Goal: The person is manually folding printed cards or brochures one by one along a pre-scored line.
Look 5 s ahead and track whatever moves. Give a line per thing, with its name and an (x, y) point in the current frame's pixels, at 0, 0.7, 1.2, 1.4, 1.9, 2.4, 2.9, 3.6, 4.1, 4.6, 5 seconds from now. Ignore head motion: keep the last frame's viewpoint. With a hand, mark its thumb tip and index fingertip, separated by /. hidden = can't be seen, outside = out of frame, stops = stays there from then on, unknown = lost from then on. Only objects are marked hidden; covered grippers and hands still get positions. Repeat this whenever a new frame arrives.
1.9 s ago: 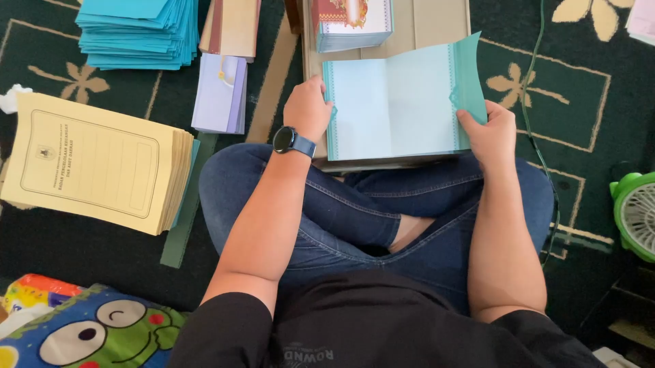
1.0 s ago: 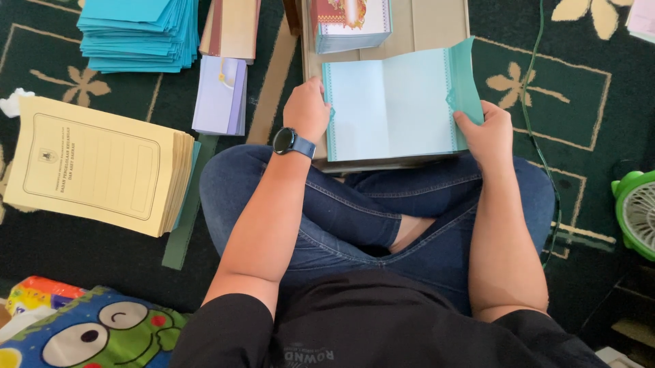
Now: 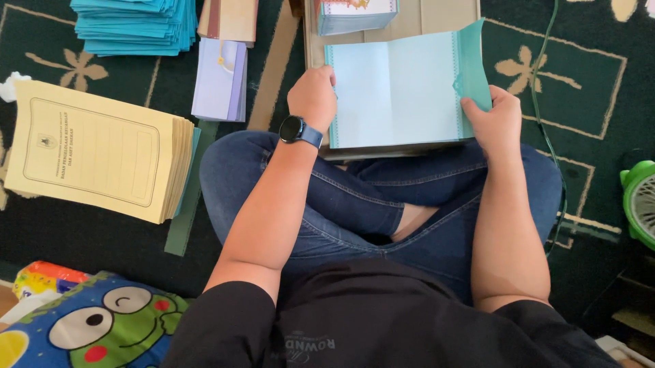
left hand: (316, 96)/(330, 92) (380, 109)/(342, 89) (383, 108)/(385, 86) (399, 108)/(386, 88) (402, 107)/(390, 83) (403, 106)/(396, 81) (400, 103)/(395, 70) (370, 118)/(352, 87) stops
right hand: (467, 100)/(475, 111) (466, 103)/(472, 105) (460, 105)/(468, 105) (462, 104)/(475, 92) (457, 102)/(458, 93) (416, 97)/(440, 65) (421, 102)/(449, 70) (422, 101)/(448, 69) (373, 99)/(374, 63) (439, 73)/(456, 61) (429, 158)/(433, 163)

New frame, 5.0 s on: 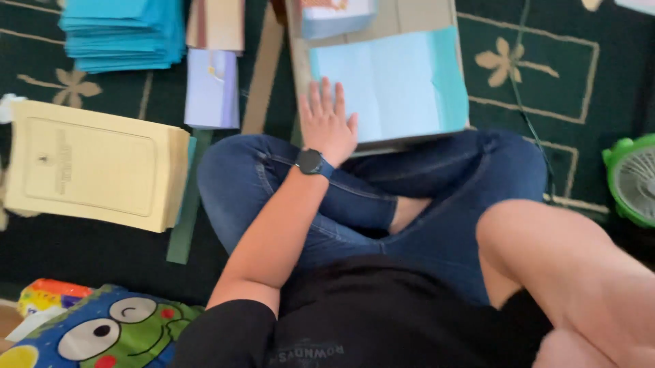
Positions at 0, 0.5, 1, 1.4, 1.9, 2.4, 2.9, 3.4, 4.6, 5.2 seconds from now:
light blue card with teal flap: (387, 88) (386, 74) (396, 86) (402, 88) (414, 87) hidden hidden hidden hidden hidden
light blue card with teal flap and red ornament: (336, 8) (336, 8) outside outside (383, 51) (393, 89) (378, 85) (375, 86) (377, 84) (386, 82)
left hand: (356, 115)/(338, 85) (358, 116)/(344, 84) outside (340, 3)/outside (392, 93)/(385, 105) (350, 85)/(341, 78) (336, 96)/(316, 78) (336, 100)/(321, 79) (336, 101)/(324, 78) (365, 96)/(328, 81)
right hand: (409, 131)/(413, 136) (378, 141)/(383, 163) (398, 104)/(412, 69) (397, 106)/(412, 70) (446, 78)/(421, 63) (436, 89)/(449, 77) (430, 86)/(446, 68) (430, 86)/(450, 61) stops

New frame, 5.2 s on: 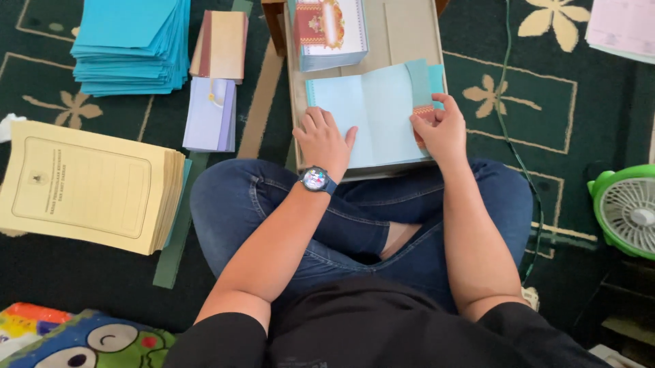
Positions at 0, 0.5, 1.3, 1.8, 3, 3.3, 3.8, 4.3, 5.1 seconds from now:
stack of opened light blue cards: (436, 80) (436, 80) (436, 80) (436, 80) (436, 80) (436, 80) (436, 80) (436, 80) (374, 119)
left hand: (355, 126)/(319, 113) (356, 126)/(318, 111) (356, 129)/(319, 112) (349, 138)/(367, 113) (353, 133)/(348, 102) (351, 133)/(346, 104) (346, 126)/(339, 98) (347, 124)/(341, 97) (331, 117)/(309, 87)
right hand: (415, 119)/(432, 98) (420, 120)/(428, 115) (381, 130)/(387, 107) (382, 107)/(410, 82) (387, 116)/(416, 88) (364, 125)/(366, 96) (367, 124)/(358, 97) (386, 102)/(401, 74) (410, 113)/(434, 91)

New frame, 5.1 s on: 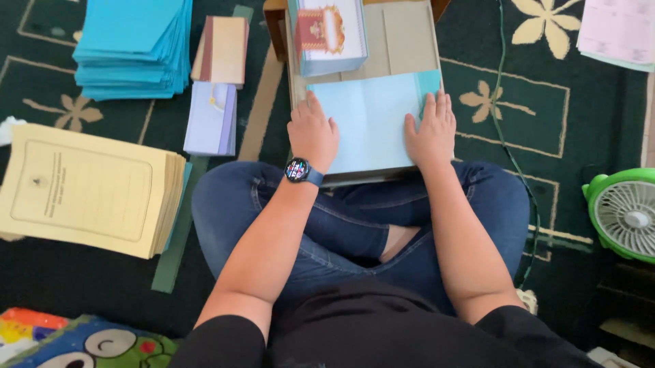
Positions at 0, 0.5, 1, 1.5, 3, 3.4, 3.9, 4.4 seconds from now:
light blue card with teal flap and red ornament: (372, 123) (376, 125) (402, 100) (402, 99) (379, 123) (378, 125) stops
stack of opened light blue cards: (372, 125) (377, 127) (403, 99) (402, 98) (380, 123) (377, 126) (374, 130) (371, 129)
left hand: (330, 122)/(309, 93) (320, 110)/(316, 100) (325, 107)/(311, 83) (330, 104)/(306, 70) (374, 139)/(375, 117) (373, 139)/(374, 116) (351, 128)/(339, 102) (345, 126)/(334, 99)
right hand: (407, 118)/(430, 97) (419, 119)/(442, 95) (460, 106)/(477, 86) (469, 104)/(528, 81) (432, 120)/(442, 109) (381, 129)/(388, 101) (390, 120)/(408, 94) (367, 130)/(359, 102)

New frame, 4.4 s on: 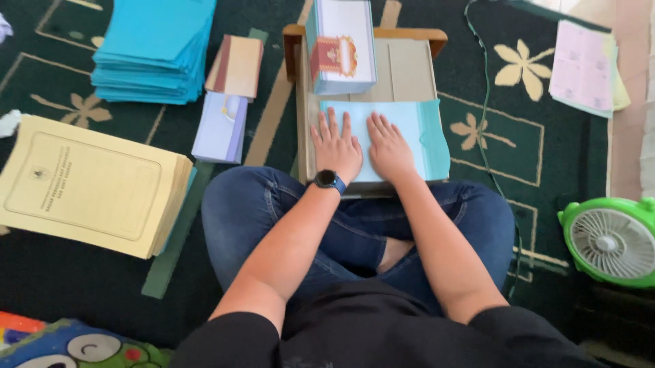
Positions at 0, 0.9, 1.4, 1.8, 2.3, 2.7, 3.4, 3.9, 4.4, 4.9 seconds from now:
light blue card with teal flap and red ornament: (382, 141) (380, 145) (371, 142) (381, 158) (381, 158) (381, 158) hidden hidden hidden hidden
light blue card with teal flap and red ornament: (342, 41) (341, 38) (346, 36) (396, 44) (393, 106) (403, 123) (387, 137) stops
left hand: (355, 138)/(346, 114) (343, 128)/(340, 118) (346, 130)/(339, 119) (348, 103)/(350, 100) (366, 127)/(364, 123) (385, 139)/(385, 133) (334, 145)/(326, 149) (332, 148)/(323, 151) (334, 150)/(324, 154) (336, 150)/(324, 146)
right hand: (373, 145)/(368, 119) (314, 76)/(338, 67) (336, 68)/(342, 76) (437, 89)/(432, 96) (441, 146)/(441, 146) (423, 149)/(456, 123) (442, 152)/(442, 155) (438, 154)/(448, 148) (436, 153)/(446, 145) (373, 151)/(375, 129)

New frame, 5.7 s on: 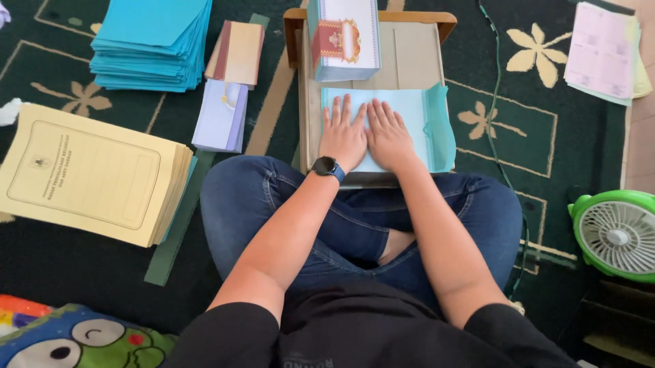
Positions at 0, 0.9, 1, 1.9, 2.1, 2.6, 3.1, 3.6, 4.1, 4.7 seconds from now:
light blue card with teal flap and red ornament: (385, 130) (383, 129) (385, 129) (383, 130) (383, 128) (382, 129) (384, 128) (383, 127) (392, 124) (397, 116)
stack of opened light blue cards: (385, 132) (385, 132) (385, 132) (385, 132) (385, 132) (385, 132) (385, 132) (383, 129) (393, 123) (399, 115)
left hand: (363, 129)/(364, 105) (357, 129)/(350, 99) (356, 129)/(350, 100) (372, 133)/(350, 100) (373, 134)/(349, 100) (359, 126)/(348, 100) (355, 123)/(349, 99) (342, 122)/(325, 98) (339, 107)/(324, 93) (348, 111)/(337, 110)
right hand: (366, 131)/(369, 106) (375, 113)/(380, 89) (390, 109)/(405, 88) (408, 131)/(423, 110) (408, 116)/(421, 95) (375, 129)/(375, 104) (373, 143)/(375, 118) (436, 133)/(450, 116) (457, 129)/(452, 119) (451, 128)/(456, 114)

